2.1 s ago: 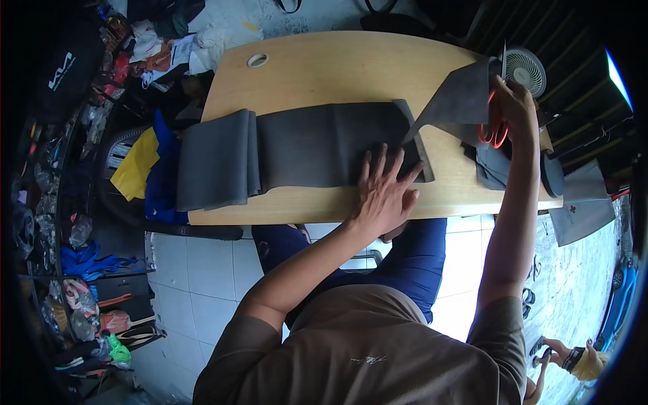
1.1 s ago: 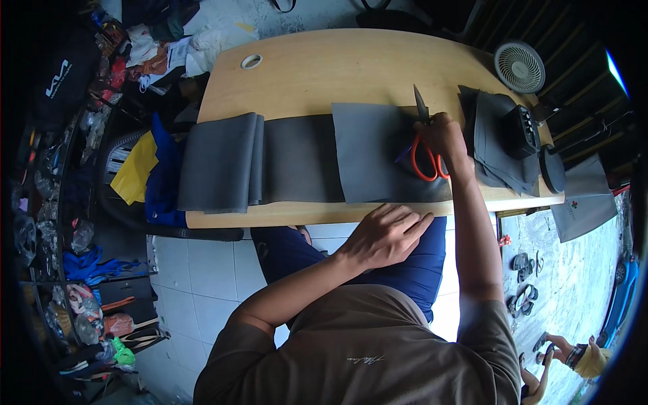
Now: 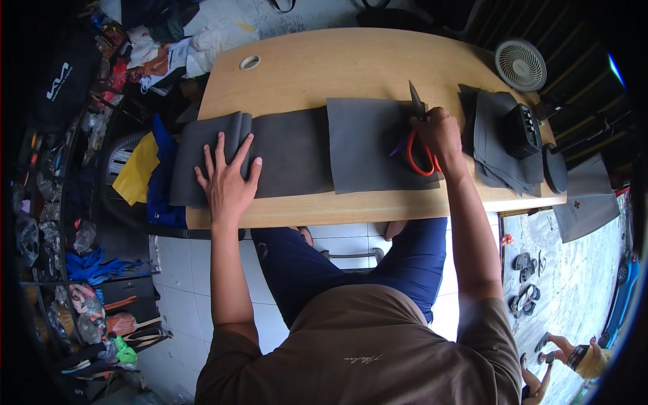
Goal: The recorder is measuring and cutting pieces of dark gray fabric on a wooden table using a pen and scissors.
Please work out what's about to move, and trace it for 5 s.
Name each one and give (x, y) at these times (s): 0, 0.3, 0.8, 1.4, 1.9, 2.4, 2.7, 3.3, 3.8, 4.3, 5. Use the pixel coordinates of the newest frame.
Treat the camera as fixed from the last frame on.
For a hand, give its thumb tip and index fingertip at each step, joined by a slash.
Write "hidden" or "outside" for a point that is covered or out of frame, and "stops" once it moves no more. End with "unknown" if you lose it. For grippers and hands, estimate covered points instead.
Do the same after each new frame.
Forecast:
orange-handled scissors: (421, 126) (421, 125) (419, 125) (445, 111) (444, 101) stops
purple pen: (402, 144) (402, 144) (402, 144) (402, 144) (402, 144) (402, 146) (421, 140) (429, 165) (437, 151) (433, 140) (433, 142)
long folded dark gray fabric strip: (292, 154) (276, 154) stops
left hand: (257, 158)/(248, 133) (256, 153)/(249, 127) (349, 161)/(345, 132) (343, 165)/(336, 132) stops
right hand: (408, 118)/(426, 117) (409, 117)/(428, 117) (410, 115)/(427, 112) (435, 95)/(451, 94) (430, 87)/(448, 78) (416, 144)/(399, 139) (420, 149)/(417, 133) (426, 160)/(426, 135) (425, 150)/(426, 126) (420, 137)/(422, 112) (422, 138)/(426, 112)

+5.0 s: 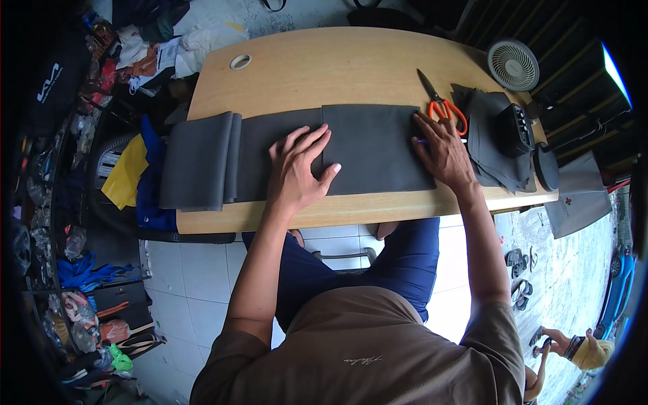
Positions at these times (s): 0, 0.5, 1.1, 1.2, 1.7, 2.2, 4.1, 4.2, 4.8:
purple pen: (427, 142) (427, 142) (428, 141) (428, 141) (427, 141) (427, 142) (345, 50) (324, 52) (361, 75)
left hand: (338, 163)/(327, 129) (338, 162)/(328, 130) (337, 159)/(332, 129) (338, 160)/(335, 129) (346, 165)/(342, 136) (344, 163)/(342, 135) (349, 151)/(346, 124) stops
right hand: (415, 138)/(419, 111) (416, 139)/(417, 112) (416, 139)/(414, 112) (416, 139)/(415, 113) (416, 138)/(415, 113) (413, 139)/(413, 114) (370, 18)/(350, 16) (340, 44)/(332, 28) (345, 63)/(328, 80)

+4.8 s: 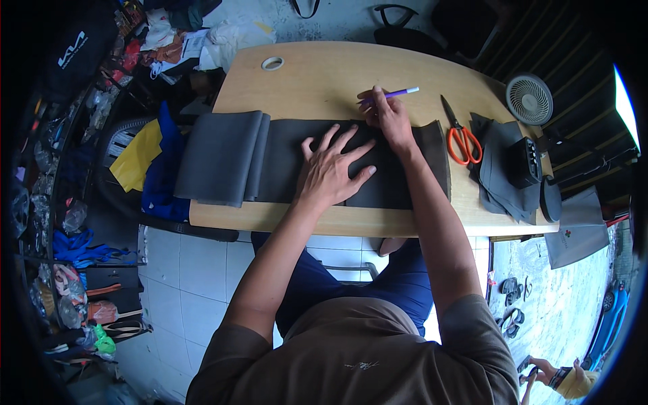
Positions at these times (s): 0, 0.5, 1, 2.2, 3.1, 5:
purple pen: (390, 95) (382, 106) (381, 105) (379, 105) (405, 135) (376, 184)
left hand: (371, 167)/(370, 140) (361, 165)/(365, 142) stops
right hand: (376, 82)/(357, 95) (358, 110)/(360, 113) (357, 112)/(360, 114) (356, 114)/(360, 114) (385, 131)/(377, 139) (353, 195)/(358, 193)

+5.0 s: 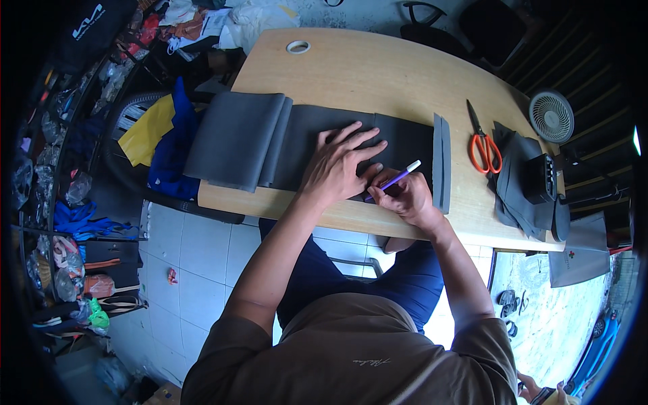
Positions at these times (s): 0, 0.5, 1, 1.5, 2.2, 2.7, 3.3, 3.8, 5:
purple pen: (394, 180) (420, 141) (439, 120) (486, 156) (474, 179) (493, 186) (454, 193) (469, 184) (462, 181)
square gray fabric piece: (403, 157) (403, 157) (403, 157) (403, 157) (403, 157) (418, 167) (409, 163) (404, 161) (409, 156)
right hand: (370, 189)/(374, 188) (401, 136)/(396, 139) (422, 103)/(419, 105) (479, 135)/(473, 135) (462, 166)/(465, 159) (479, 166)/(483, 156) (432, 178)/(435, 159) (462, 166)/(463, 149) (517, 162)/(536, 145)

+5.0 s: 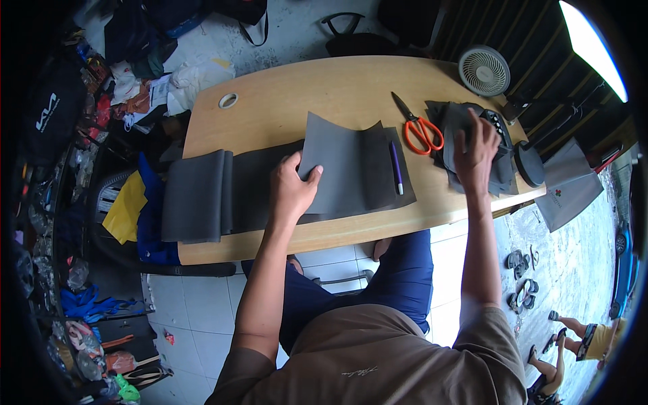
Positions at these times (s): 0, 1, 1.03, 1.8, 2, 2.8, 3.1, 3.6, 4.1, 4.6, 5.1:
orange-handled scissors: (415, 123) (415, 123) (415, 123) (415, 123) (415, 123) (415, 123) (415, 123) (412, 121) (414, 113) (405, 195) (366, 270)
square gray fabric piece: (346, 167) (468, 162) (468, 162) (480, 168) (470, 170) (472, 156) (472, 143) stops
black box device with knobs: (494, 134) (496, 132) (495, 130) (510, 135) (492, 137) stops
left hand: (320, 166)/(308, 148) (452, 132)/(451, 117) (453, 131)/(454, 117) (477, 136)/(480, 126) (470, 136)/(472, 127) (466, 119)/(483, 107) (416, 138)/(430, 114) (283, 190)/(289, 169) (313, 192)/(321, 167) (327, 194)/(334, 167) (328, 190)/(327, 163)
right hand: (460, 130)/(472, 106) (495, 130)/(517, 125) (496, 129)/(518, 125) (511, 139)/(534, 134) (491, 143)/(519, 129) (485, 140)/(511, 128) (496, 137)/(523, 133) (412, 129)/(418, 125) (415, 123)/(424, 119) (394, 196)/(392, 215) (359, 269)/(355, 288)

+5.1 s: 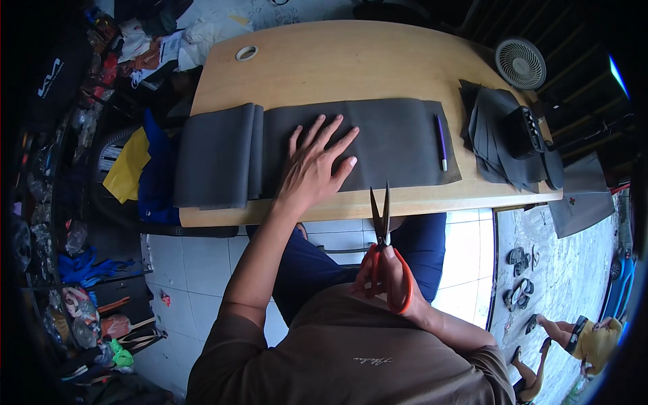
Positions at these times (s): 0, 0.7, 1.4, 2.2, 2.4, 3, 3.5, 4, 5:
orange-handled scissors: (385, 246) (362, 244) (363, 226) (360, 224) (360, 224) (359, 224) (359, 223) (361, 221) (357, 213)
right hand: (377, 244)/(368, 263) (343, 277)/(354, 254) (357, 226)/(357, 249) (347, 238)/(353, 242) (348, 247)/(352, 242) (356, 228)/(357, 247) (354, 230)/(358, 248) (357, 218)/(358, 245) (353, 209)/(356, 239)

